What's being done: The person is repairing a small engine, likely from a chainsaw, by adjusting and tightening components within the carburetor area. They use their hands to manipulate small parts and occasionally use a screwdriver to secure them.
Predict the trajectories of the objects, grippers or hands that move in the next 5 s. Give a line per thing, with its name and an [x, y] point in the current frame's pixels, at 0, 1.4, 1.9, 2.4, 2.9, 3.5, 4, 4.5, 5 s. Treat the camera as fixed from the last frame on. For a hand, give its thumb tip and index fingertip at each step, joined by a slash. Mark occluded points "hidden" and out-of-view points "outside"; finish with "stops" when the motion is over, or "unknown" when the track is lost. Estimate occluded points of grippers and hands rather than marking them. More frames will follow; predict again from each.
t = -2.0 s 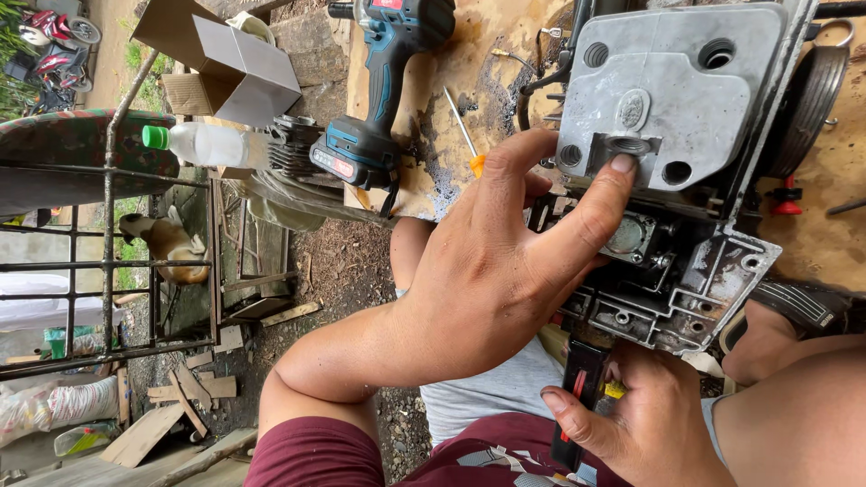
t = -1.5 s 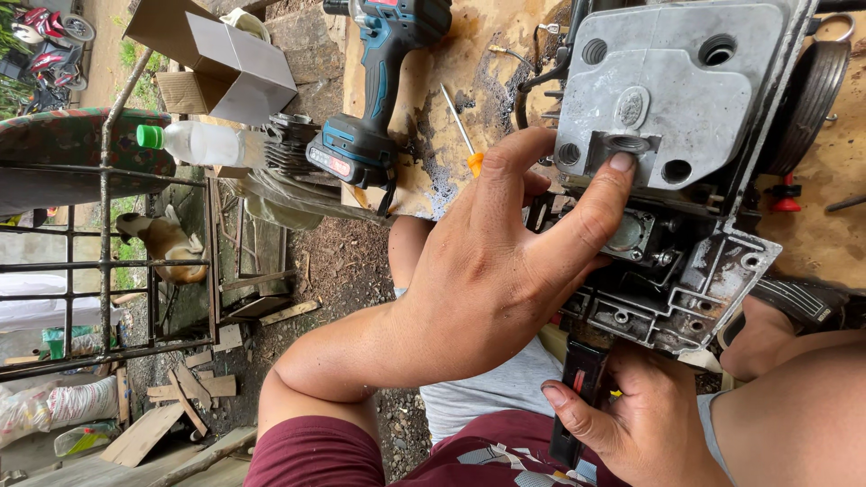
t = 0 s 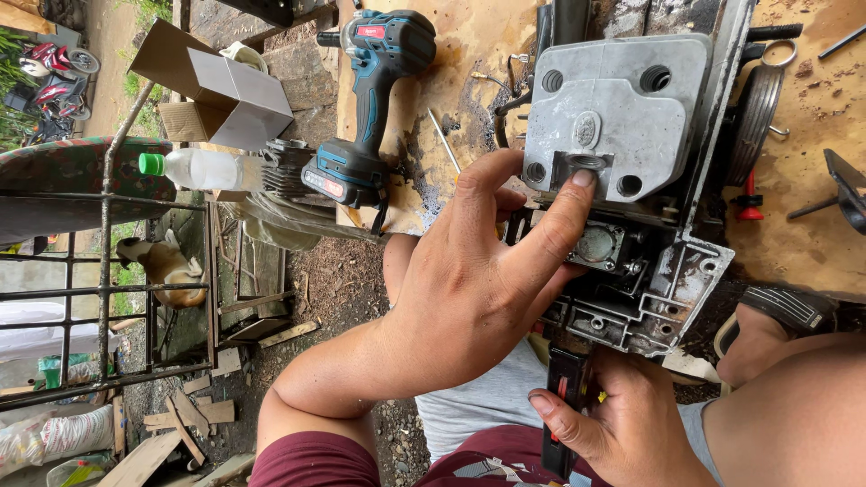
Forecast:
chainsaw engine body with black handle: [616, 200] [619, 245] [567, 235] [571, 205] [574, 200] [603, 187] [618, 175] [613, 179] [609, 187]
left hand: [561, 273]/[588, 182] [549, 285]/[550, 236] [517, 280]/[476, 231] [542, 271]/[489, 222] [559, 267]/[516, 223] [544, 409]/[564, 333] [562, 405]/[580, 313] [558, 399]/[582, 313] [565, 422]/[579, 327]
right hand: [538, 400]/[558, 350] [677, 321]/[683, 289] [638, 297]/[629, 273] [637, 276]/[641, 254] [628, 271]/[638, 249] [661, 257]/[678, 231] [664, 253]/[677, 230] [656, 250]/[669, 228] [649, 252]/[667, 234]

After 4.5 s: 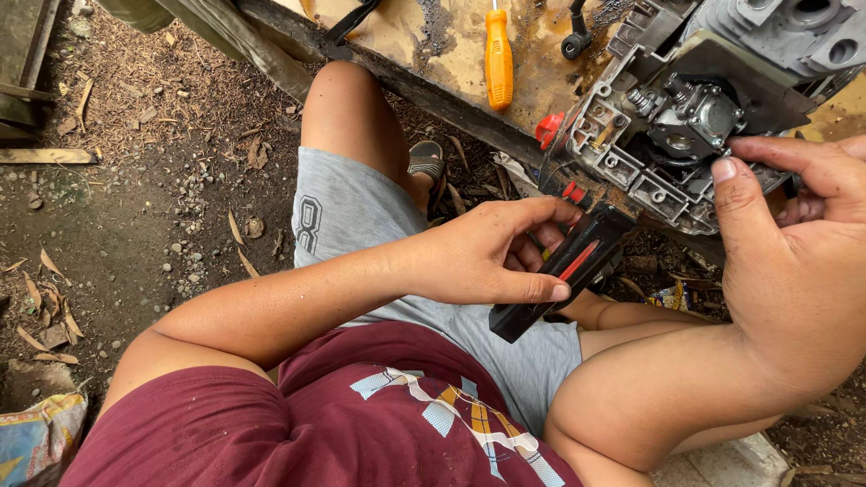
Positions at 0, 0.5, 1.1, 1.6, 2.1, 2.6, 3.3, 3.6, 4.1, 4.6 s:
chainsaw engine body with black handle: [736, 84] [739, 89] [738, 82] [748, 88] [746, 95] [758, 89] [752, 104] [754, 102] [765, 92] [767, 103]
left hand: [562, 296]/[583, 222] [573, 316]/[580, 234] [573, 316]/[579, 228] [654, 182]/[740, 94] [694, 174]/[738, 106] [687, 152]/[774, 90] [708, 175]/[806, 130] [700, 183]/[780, 155] [668, 149]/[764, 117] [683, 162]/[780, 98]
right hand: [721, 170]/[744, 152] [722, 168]/[748, 155] [720, 175]/[742, 154] [722, 181]/[748, 148] [750, 197]/[742, 169] [740, 181]/[760, 152] [714, 195]/[753, 173] [715, 202]/[747, 169] [708, 214]/[730, 183] [707, 193]/[739, 180]

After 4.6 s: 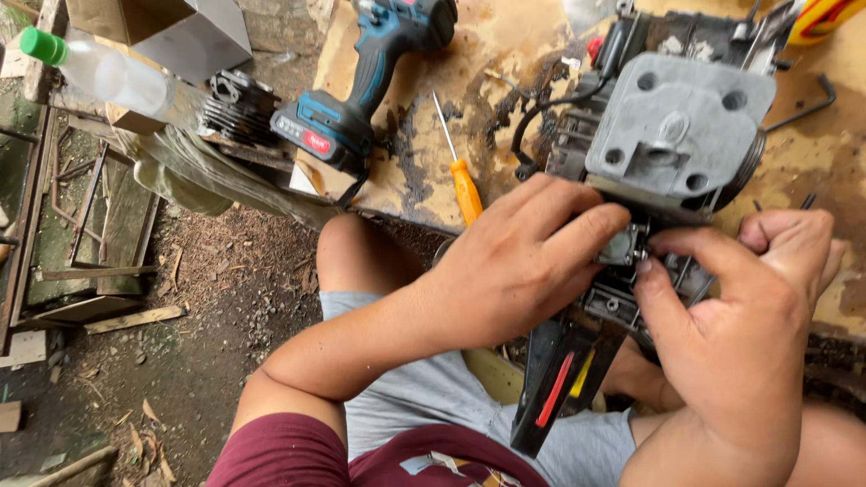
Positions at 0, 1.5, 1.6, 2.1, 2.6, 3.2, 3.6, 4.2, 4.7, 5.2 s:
left hand: [588, 262]/[622, 217] [604, 261]/[625, 203] [599, 268]/[622, 203] [593, 262]/[657, 216] [608, 258]/[637, 214] [604, 278]/[635, 216] [634, 276]/[653, 216] [631, 278]/[683, 219] [629, 282]/[642, 232] [622, 280]/[650, 217]
right hand: [647, 269]/[666, 255] [643, 270]/[652, 246] [644, 268]/[654, 247] [637, 269]/[657, 249] [633, 272]/[655, 256] [643, 270]/[654, 244] [639, 268]/[655, 247] [643, 263]/[655, 240] [648, 266]/[657, 237] [649, 270]/[661, 243]

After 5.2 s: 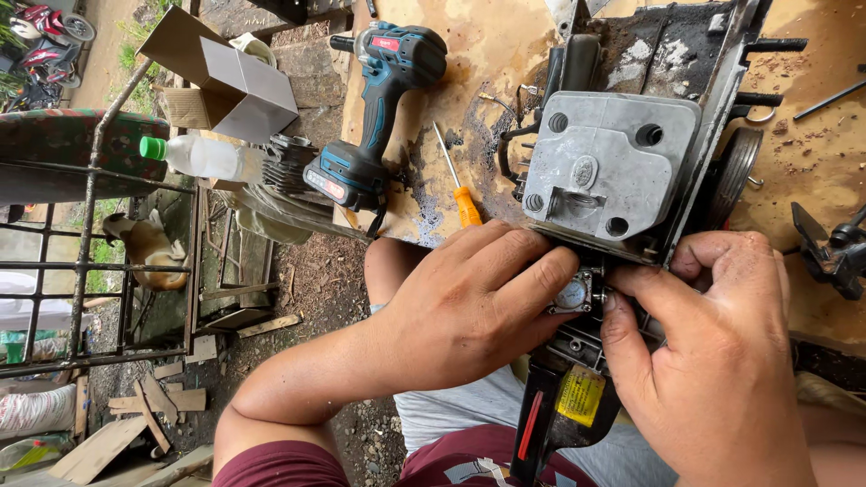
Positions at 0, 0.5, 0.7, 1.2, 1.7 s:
left hand: [564, 324]/[572, 265] [555, 316]/[553, 264] [550, 313]/[549, 264] [537, 315]/[538, 270] [535, 315]/[539, 279]
right hand: [615, 306]/[624, 278] [604, 317]/[626, 276] [608, 316]/[628, 285] [606, 309]/[627, 293] [619, 318]/[639, 301]

